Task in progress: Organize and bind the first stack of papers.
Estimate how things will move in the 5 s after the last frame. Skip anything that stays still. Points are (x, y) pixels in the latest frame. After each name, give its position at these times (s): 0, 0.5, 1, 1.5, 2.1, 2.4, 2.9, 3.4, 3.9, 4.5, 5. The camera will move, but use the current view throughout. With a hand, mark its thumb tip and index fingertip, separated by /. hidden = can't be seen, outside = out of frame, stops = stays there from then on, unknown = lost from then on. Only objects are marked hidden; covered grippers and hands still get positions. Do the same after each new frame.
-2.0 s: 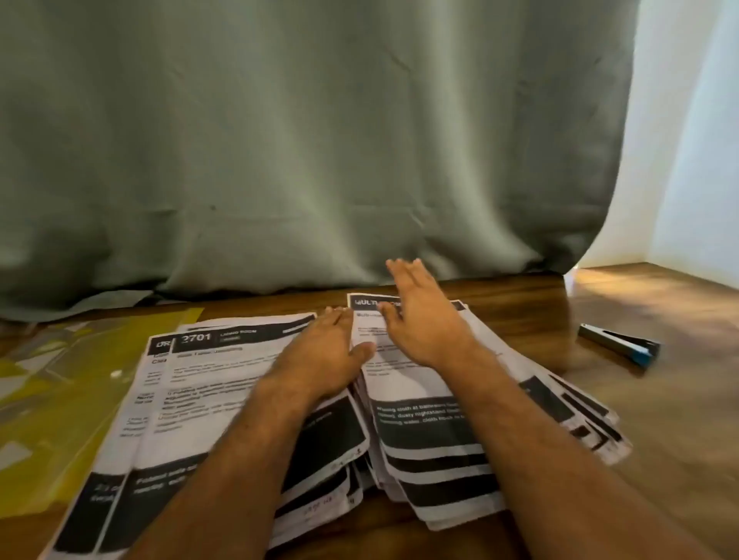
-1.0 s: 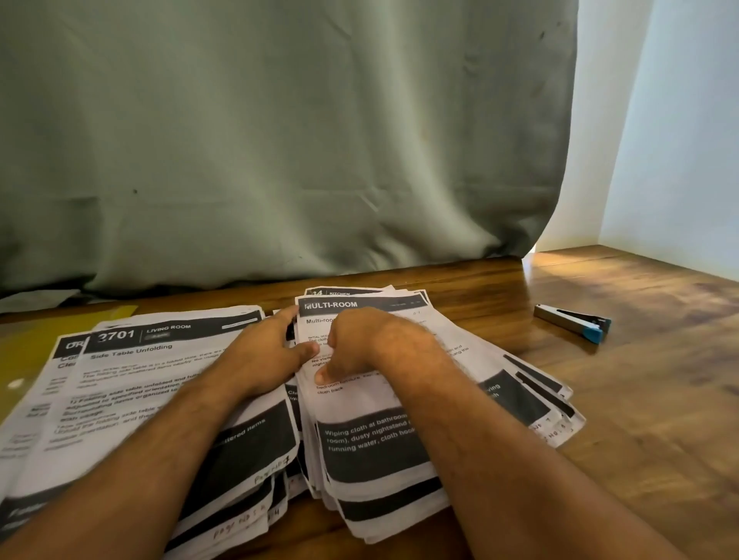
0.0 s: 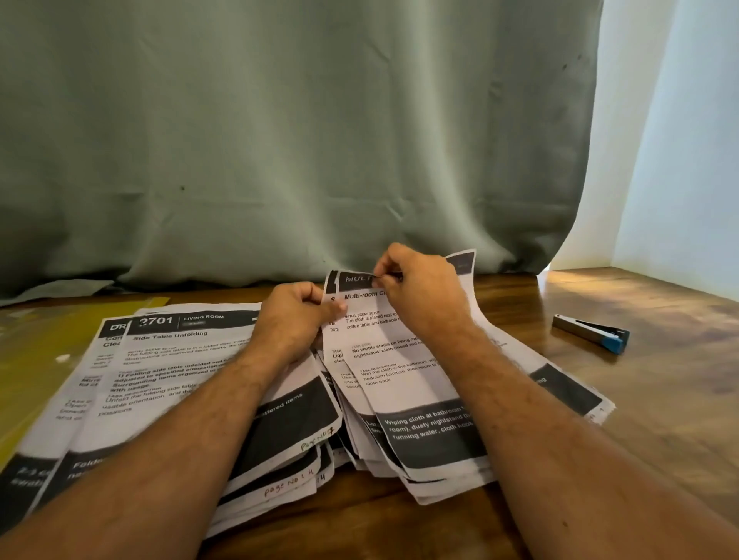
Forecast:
Multi-room printed sheet: (404, 364) (409, 365) (410, 373) (414, 373) (408, 366) (411, 375) (409, 374) (405, 367) (409, 365) (415, 384) (399, 369)
Serum transfer printed sheet: (364, 364) (380, 336) (386, 312) (389, 309) (391, 361) (400, 375) (399, 374) (394, 367) hidden hidden hidden
Lipstick tube printed sheet: hidden hidden hidden hidden hidden (377, 358) (375, 354) (381, 321) (392, 348) (399, 380) (383, 372)
left hand: (348, 304)/(337, 310) (320, 297)/(328, 286) (310, 286)/(314, 276) (313, 282)/(319, 273) (342, 317)/(364, 305) (341, 322)/(349, 316) (347, 327)/(333, 291) (318, 281)/(312, 270) (347, 296)/(351, 283) (343, 322)/(323, 290) (321, 284)/(322, 286)
right hand: (381, 278)/(380, 273) (392, 289)/(387, 292) (370, 309)/(368, 305) (384, 317)/(389, 313) (406, 293)/(400, 284) (409, 332)/(399, 334) (407, 327)/(396, 331) (399, 306)/(385, 307) (387, 289)/(369, 255) (409, 334)/(397, 339) (398, 317)/(382, 322)

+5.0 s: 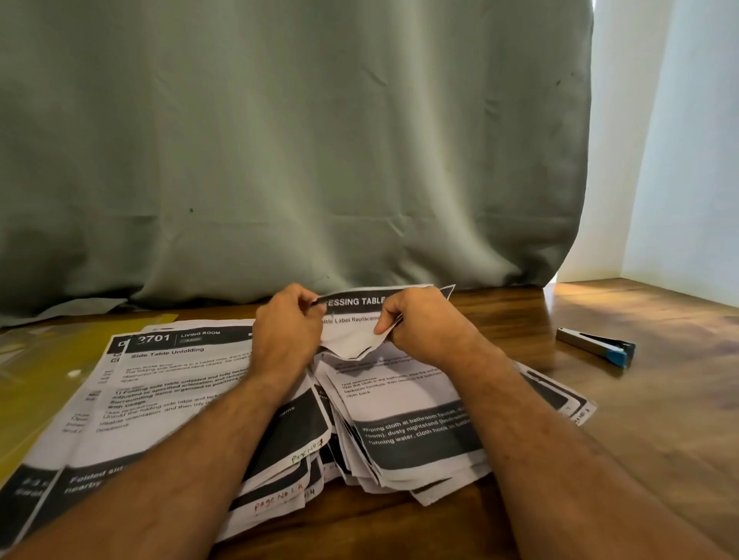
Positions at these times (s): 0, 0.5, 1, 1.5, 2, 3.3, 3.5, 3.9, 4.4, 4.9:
Bottle label printed sheet: (369, 358) (369, 332) (360, 297) (347, 305) (338, 256) (281, 419) (280, 431) (287, 433) (276, 419) (274, 420)
2701 living room printed sheet: (192, 410) (192, 410) (192, 410) (192, 410) (192, 410) (192, 410) (192, 410) (183, 404) (169, 395) (178, 361)
left hand: (320, 300)/(320, 302) (296, 284)/(293, 281) (311, 271)/(312, 261) (332, 276)/(333, 263) (287, 265)/(294, 253) (207, 350)/(146, 316) (215, 355)/(155, 323) (198, 355)/(149, 319) (152, 297)/(144, 290) (141, 276)/(135, 269)
right hand: (396, 331)/(379, 336) (397, 323)/(380, 327) (382, 318)/(371, 305) (375, 252)/(371, 232) (359, 222)/(351, 212) (259, 344)/(244, 347) (257, 370)/(238, 374) (259, 385)/(237, 386) (257, 332)/(238, 335) (251, 346)/(236, 343)

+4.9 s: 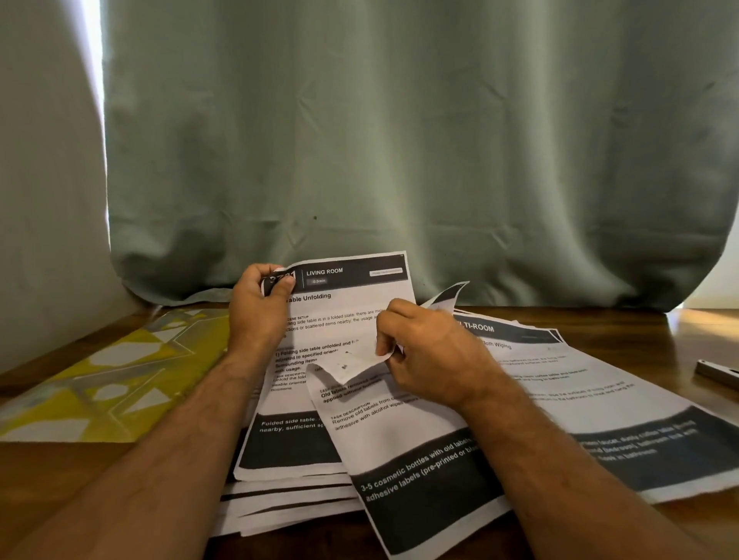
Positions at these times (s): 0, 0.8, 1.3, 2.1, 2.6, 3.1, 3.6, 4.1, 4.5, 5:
Bottle label printed sheet: (404, 416) (399, 419) (399, 423) (399, 420) (399, 418) (390, 414) (376, 384) (370, 395) (373, 395) (384, 410)
2701 living room printed sheet: (329, 352) (324, 390) (318, 399) (319, 403) (315, 402) (310, 402) (317, 401) stops
Compact powder printed sheet: hidden (308, 362) (314, 353) (314, 347) (312, 343) (310, 351) (315, 349) (309, 359) (294, 377) (289, 380)
left hand: (288, 276)/(284, 270) (317, 339)/(295, 328) (304, 328)/(296, 312) (296, 292)/(273, 272) (280, 282)/(282, 280) (298, 295)/(293, 276) (303, 290)/(303, 283) (306, 304)/(310, 291) (307, 286)/(324, 301) (280, 308)/(286, 292)
right hand: (384, 346)/(373, 342) (379, 365)/(360, 349) (378, 366)/(357, 352) (372, 344)/(356, 337) (369, 344)/(355, 336) (359, 332)/(345, 304) (365, 304)/(362, 268) (358, 321)/(357, 261) (368, 310)/(355, 302) (373, 328)/(357, 331)

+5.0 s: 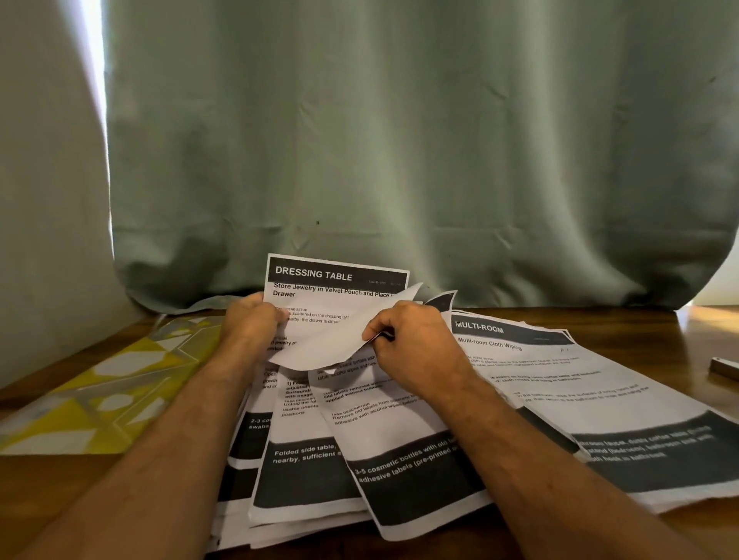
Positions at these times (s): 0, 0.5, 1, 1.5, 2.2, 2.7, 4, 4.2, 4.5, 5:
Bottle label printed sheet: (393, 416) (394, 407) (397, 412) (399, 414) (404, 415) (396, 410) (380, 388) (385, 384) (381, 319) (419, 212)
2701 living room printed sheet: (323, 412) (324, 410) (324, 415) (327, 414) (329, 416) (329, 416) (328, 441) (332, 440) (338, 417) (337, 423)
Compact powder printed sheet: (294, 387) (295, 384) (293, 391) (289, 395) (289, 397) (287, 396) (284, 411) (287, 404) (279, 379) (272, 393)
Store jewelry printed sheet: (323, 341) (330, 350) (322, 334) (318, 371) (318, 378) (310, 381) (273, 383) (278, 376) (266, 355) (254, 390)
Eyebrow pencil printed sheet: hidden hidden hidden (312, 371) (318, 372) (316, 358) (289, 317) (297, 302) (313, 235) (352, 77)
left hand: (284, 315)/(290, 298) (305, 316)/(312, 314) (284, 293)/(296, 282) (284, 292)/(298, 304) (308, 354)/(292, 335) (303, 338)/(284, 312) (253, 261)/(260, 260) (263, 239)/(271, 241) (278, 170)/(288, 176) (267, 11)/(278, 11)
right hand: (379, 332)/(363, 335) (368, 329)/(354, 299) (377, 332)/(361, 322) (380, 341)/(367, 338) (381, 347)/(365, 340) (376, 324)/(359, 323) (335, 315)/(327, 296) (339, 310)/(330, 267) (343, 225)/(336, 211) (403, 140)/(401, 125)

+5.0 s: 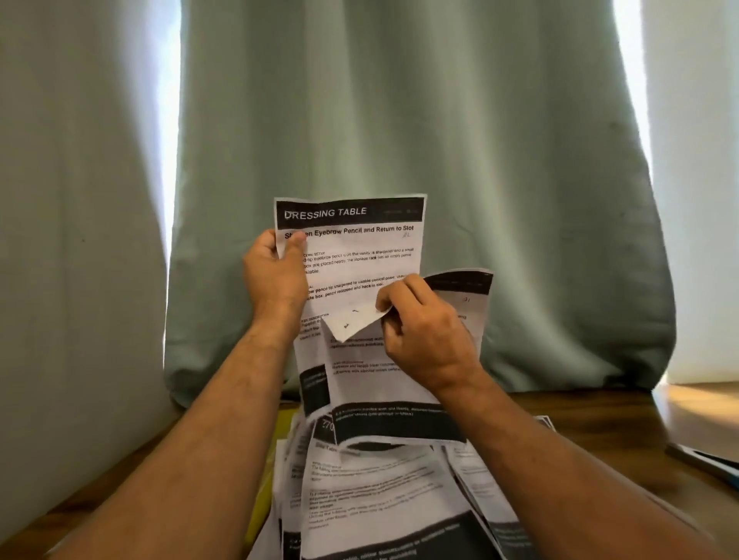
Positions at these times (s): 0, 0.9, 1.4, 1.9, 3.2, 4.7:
Multi-room printed sheet: (491, 491) (491, 491) (491, 491) (491, 491) (526, 484) (524, 487)
Bottle label printed sheet: (398, 358) (445, 491) (441, 507) (456, 512) (551, 519) (551, 519)
Eyebrow pencil printed sheet: (352, 294) (413, 490) (419, 501) (450, 505) hidden hidden
left hand: (301, 236)/(308, 238) (389, 428)/(398, 432) (384, 427)/(388, 422) (415, 436)/(411, 422) (459, 440)/(453, 417) (458, 434)/(458, 428)
right hand: (386, 311)/(384, 305) (409, 388)/(404, 388) (394, 410)/(393, 397) (410, 392)/(410, 389) (511, 456)/(505, 447) (501, 449)/(496, 441)

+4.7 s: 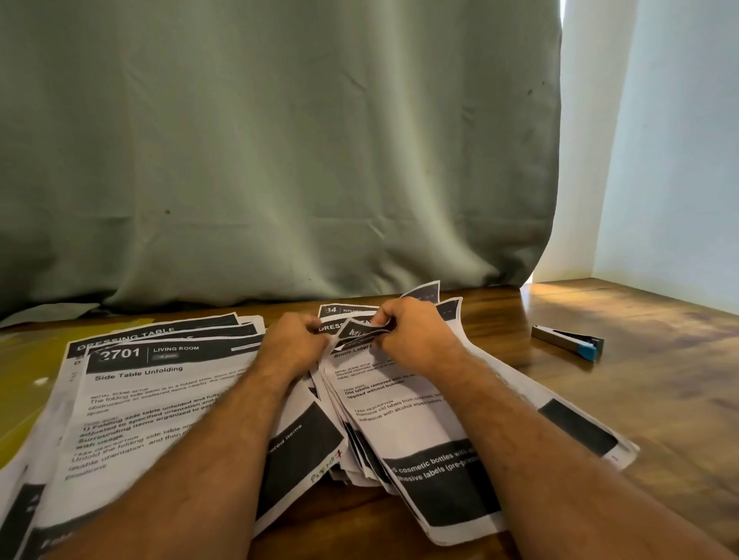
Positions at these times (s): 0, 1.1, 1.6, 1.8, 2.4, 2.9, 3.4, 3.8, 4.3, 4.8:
Multi-room printed sheet: (393, 375) (397, 371) (391, 371) (394, 379) (400, 380) (394, 339) hidden hidden hidden hidden
Lipstick tube printed sheet: hidden (374, 366) (368, 360) (360, 334) (347, 256) (321, 134) (255, 369) (279, 390) (274, 404) (292, 389)
Bottle label printed sheet: (421, 406) (420, 405) (419, 404) (423, 406) (423, 399) (413, 344) (344, 336) (322, 385) (317, 393) (333, 383)
left hand: (332, 331)/(333, 326) (328, 326)/(342, 328) (335, 328)/(332, 328) (310, 292)/(312, 295) (291, 217)/(286, 213) (228, 93)/(217, 71) (242, 284)/(245, 275) (243, 317)/(261, 319) (235, 282)/(277, 307) (273, 336)/(280, 316)
right hand: (377, 342)/(372, 334) (377, 337)/(370, 329) (372, 335)/(368, 331) (381, 327)/(367, 327) (383, 323)/(375, 312) (383, 210)/(375, 209) (299, 182)/(293, 193) (291, 289)/(282, 288) (302, 284)/(292, 275) (298, 283)/(293, 277)

